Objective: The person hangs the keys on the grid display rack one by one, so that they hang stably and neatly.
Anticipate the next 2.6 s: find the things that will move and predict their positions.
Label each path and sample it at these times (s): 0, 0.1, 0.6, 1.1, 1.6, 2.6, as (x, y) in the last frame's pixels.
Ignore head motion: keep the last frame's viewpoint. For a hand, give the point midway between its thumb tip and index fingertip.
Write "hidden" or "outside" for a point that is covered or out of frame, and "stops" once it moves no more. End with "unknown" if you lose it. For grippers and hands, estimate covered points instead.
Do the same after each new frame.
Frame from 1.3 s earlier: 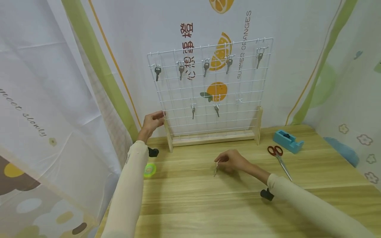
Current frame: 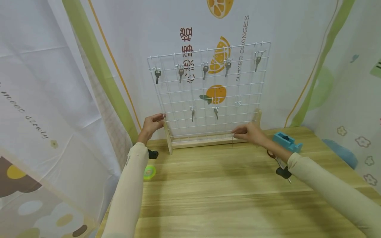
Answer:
small silver key: (233, 140) (233, 137) (236, 126) (242, 114) (241, 112) (239, 110)
right hand: (233, 135) (234, 132) (238, 120) (244, 108) (243, 105) (241, 104)

